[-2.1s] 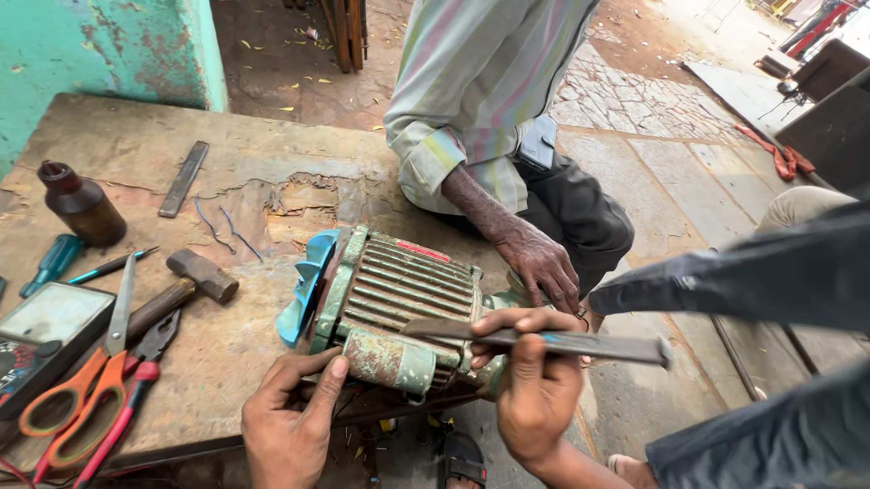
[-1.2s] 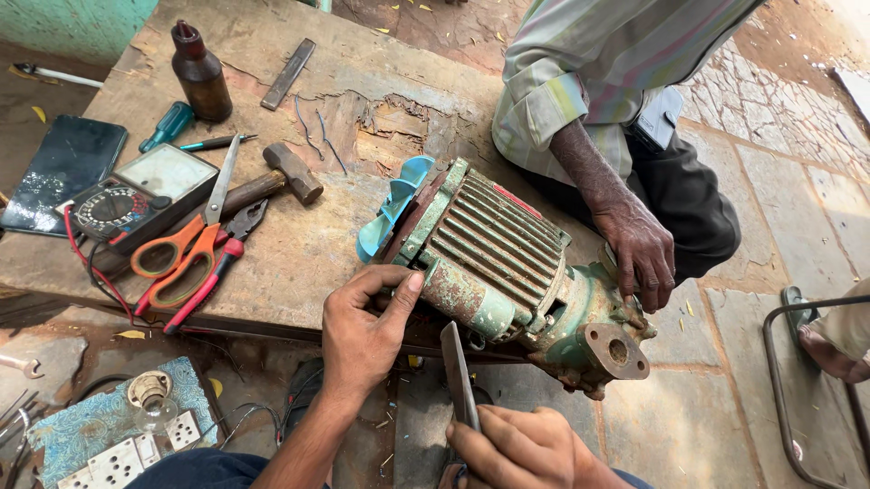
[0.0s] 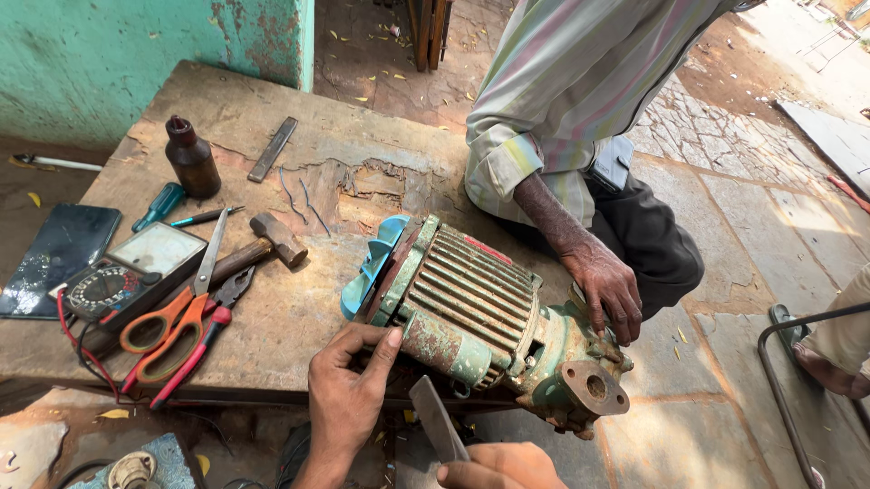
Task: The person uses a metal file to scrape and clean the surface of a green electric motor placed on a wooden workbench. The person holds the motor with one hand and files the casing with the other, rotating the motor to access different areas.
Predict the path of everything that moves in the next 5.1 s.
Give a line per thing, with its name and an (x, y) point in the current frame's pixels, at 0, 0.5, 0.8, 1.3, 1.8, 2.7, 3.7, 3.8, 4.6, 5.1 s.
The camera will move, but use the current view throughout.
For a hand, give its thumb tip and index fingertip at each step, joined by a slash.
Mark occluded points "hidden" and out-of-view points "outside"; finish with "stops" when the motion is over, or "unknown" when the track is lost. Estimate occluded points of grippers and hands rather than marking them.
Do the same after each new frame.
flat dark metal file (chisel-like bar): (442, 428) (448, 422) (453, 418) (458, 409) (451, 423) (443, 429) (441, 440) (440, 438) (437, 428) (443, 419)
right hand: (450, 479)/(446, 459) (454, 466)/(452, 451) (466, 467)/(469, 458) (472, 473)/(479, 463) (448, 466)/(455, 450) (446, 471)/(448, 455) (453, 472)/(451, 468) (443, 469)/(445, 470) (456, 484)/(457, 478) (452, 481)/(454, 465)

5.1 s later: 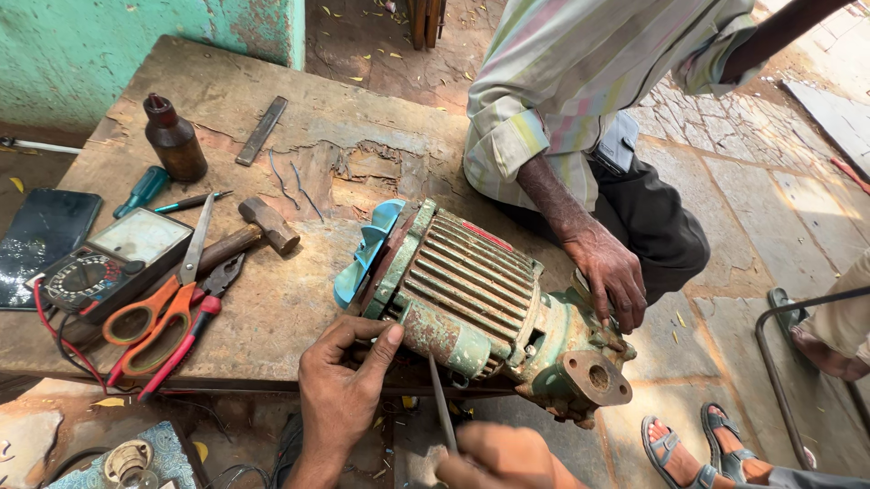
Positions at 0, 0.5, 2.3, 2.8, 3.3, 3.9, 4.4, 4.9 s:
flat dark metal file (chisel-like bar): (443, 414) (435, 425) (353, 382) (404, 446) (547, 427) (469, 423) (304, 425) (335, 441)
green electric pump motor with blue fan: (470, 289) (471, 291) (428, 294) (479, 294) (486, 289) (484, 300) (491, 293) (488, 294)
left hand: (398, 332)/(395, 337) (397, 331)/(395, 334) (338, 330)/(330, 335) (392, 329)/(389, 328) (393, 327)/(395, 326) (440, 414)/(460, 372) (349, 397)/(356, 369) (369, 418)/(366, 391)
right hand: (452, 477)/(454, 460) (450, 467)/(455, 459) outside/(473, 482) outside/(429, 481) (513, 446)/(570, 443) outside/(480, 471) (431, 370)/(450, 311) (436, 360)/(446, 312)

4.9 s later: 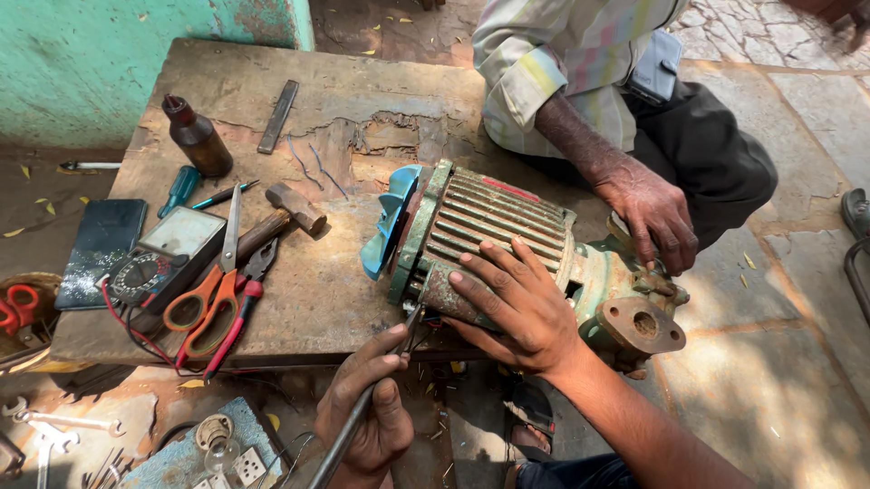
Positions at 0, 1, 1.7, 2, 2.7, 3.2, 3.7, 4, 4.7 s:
flat dark metal file (chisel-like bar): (360, 405) (374, 432) (391, 363) (479, 281) (538, 196) (524, 211) (504, 275) (669, 245) (628, 282)
green electric pump motor with blue fan: (499, 251) (515, 262) (505, 253) (505, 253) (505, 253) (505, 253) (505, 253) (497, 255) (511, 254)
left hand: (390, 381)/(386, 357) (410, 364)/(414, 346) (444, 393)/(447, 371) (146, 235)/(126, 227) (159, 227)/(91, 207) (251, 223)/(222, 192) (555, 266)/(545, 300) (452, 200)/(454, 201) (415, 190)/(409, 180)
right hand: (456, 323)/(457, 274) (468, 324)/(467, 282) (472, 403)/(478, 368) (516, 319)/(527, 309) (560, 257)/(548, 260) (554, 272)/(541, 275) (543, 367)/(540, 350) (656, 311)/(623, 306) (670, 247)/(680, 226)

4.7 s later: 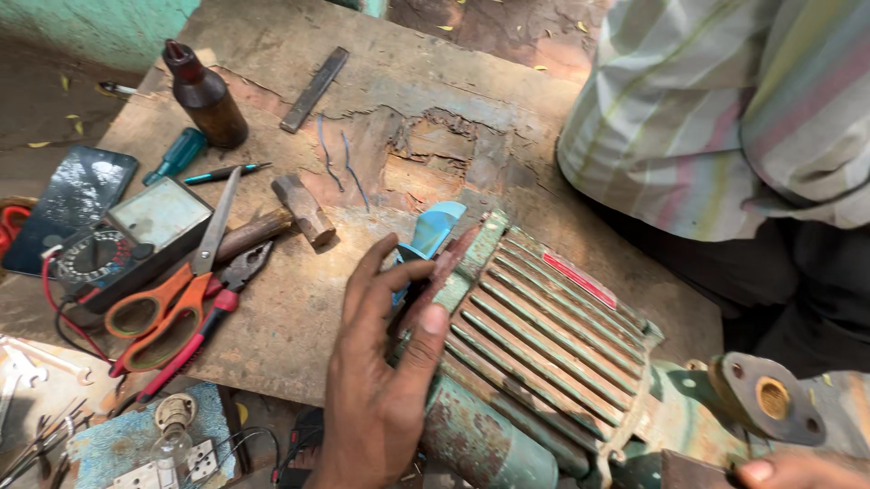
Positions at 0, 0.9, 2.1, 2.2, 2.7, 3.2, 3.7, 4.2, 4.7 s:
flat dark metal file (chisel-like bar): (704, 473) outside outside outside outside outside outside outside outside
green electric pump motor with blue fan: (544, 360) (523, 368) (575, 380) (571, 385) (507, 372) (523, 368) (515, 366) (513, 363) (508, 366)
left hand: (433, 307)/(430, 268) (473, 380)/(437, 299) (482, 444)/(453, 366) (461, 443)/(437, 377) (383, 404)/(378, 378) (394, 392)/(390, 368) (401, 400)/(396, 374) (423, 394)/(392, 338) (492, 435)/(420, 325)
right hand: (791, 458)/(811, 424) outside outside outside outside outside outside outside outside/(774, 488)

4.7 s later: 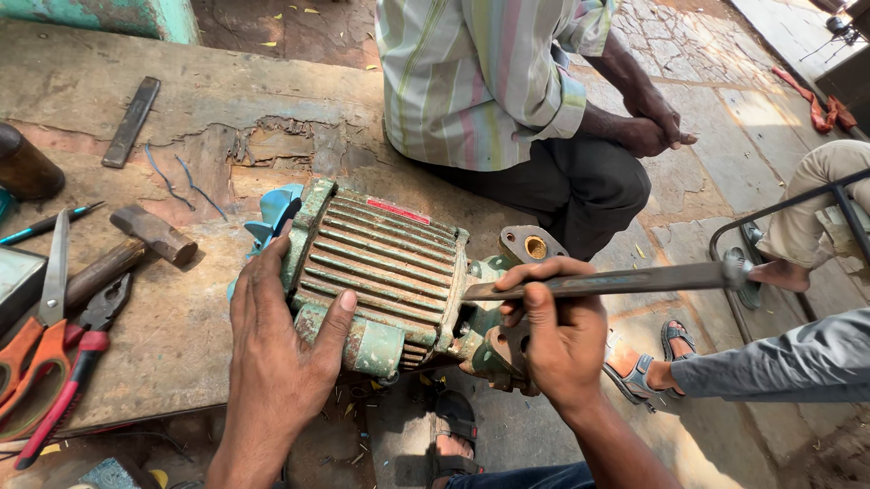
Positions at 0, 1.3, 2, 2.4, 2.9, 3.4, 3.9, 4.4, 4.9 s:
flat dark metal file (chisel-like bar): (605, 284) (559, 231) (553, 233) (553, 243) (542, 243) (582, 267) (618, 294) (578, 290) (557, 286)
right hand: (530, 285)/(534, 269) (510, 253)/(512, 251) (512, 259)/(511, 261) (514, 263)/(513, 265) (509, 266)/(507, 266) (528, 281)/(530, 270) (582, 284)/(573, 251) (548, 295)/(536, 259) (517, 284)/(514, 252)

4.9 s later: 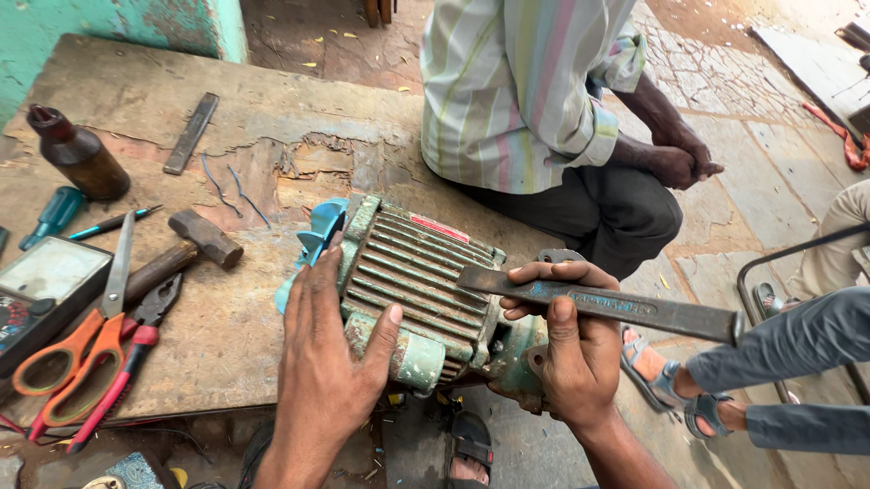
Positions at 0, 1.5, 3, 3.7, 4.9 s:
flat dark metal file (chisel-like bar): (598, 302) (569, 311) (586, 302) (568, 293) (574, 279)
left hand: (396, 313)/(328, 250) (388, 313)/(328, 252) (384, 311)/(324, 252) (393, 311)/(334, 251) (296, 317)/(314, 291)
right hand: (559, 298)/(555, 268) (532, 307)/(525, 291) (557, 292)/(559, 274) (537, 289)/(532, 272) (542, 276)/(535, 262)

